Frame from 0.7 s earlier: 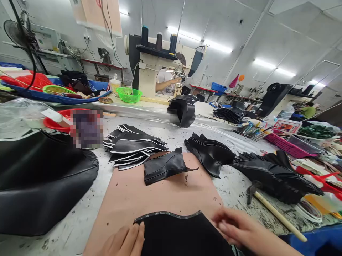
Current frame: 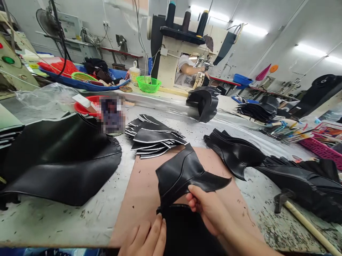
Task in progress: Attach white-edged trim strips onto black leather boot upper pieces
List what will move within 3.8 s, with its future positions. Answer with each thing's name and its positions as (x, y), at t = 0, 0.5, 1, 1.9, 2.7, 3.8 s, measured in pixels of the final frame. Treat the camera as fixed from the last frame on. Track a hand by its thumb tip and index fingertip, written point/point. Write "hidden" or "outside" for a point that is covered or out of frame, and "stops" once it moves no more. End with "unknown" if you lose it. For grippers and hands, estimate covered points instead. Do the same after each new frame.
large black leather panel: hidden hidden (182, 235) (185, 232) (201, 236) (227, 247)
curved seamed black leather upper piece: (184, 175) (182, 180) (182, 179) hidden (190, 186) (189, 185)
right hand: (185, 183)/(188, 192) (179, 189)/(180, 201) (179, 188)/(179, 198) unknown

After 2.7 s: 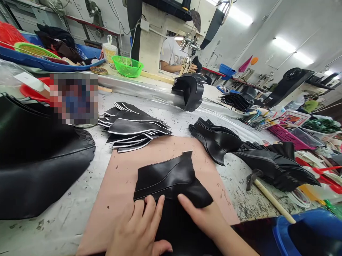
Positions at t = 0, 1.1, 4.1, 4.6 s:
large black leather panel: (181, 229) (205, 234) hidden hidden
white-edged black trim strip: hidden hidden (128, 118) (162, 186)
left hand: (174, 243)/(163, 197) (180, 236)/(179, 196) unknown
right hand: (182, 192)/(180, 185) (194, 188)/(185, 173) (141, 115)/(140, 111) (179, 178)/(165, 170)

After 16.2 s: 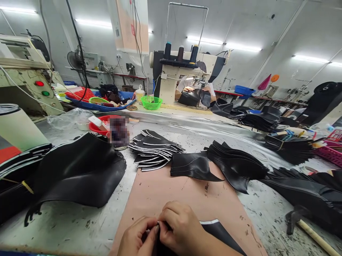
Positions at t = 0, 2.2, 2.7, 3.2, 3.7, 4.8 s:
large black leather panel: (206, 238) hidden hidden (176, 236) (188, 238) (211, 247)
curved seamed black leather upper piece: (192, 166) (184, 192) (185, 196) (181, 192) stops
right hand: (165, 220)/(159, 227) (166, 200)/(166, 210) (169, 228)/(170, 213) (173, 206)/(176, 207) (198, 202)/(196, 196) (201, 202)/(204, 205)

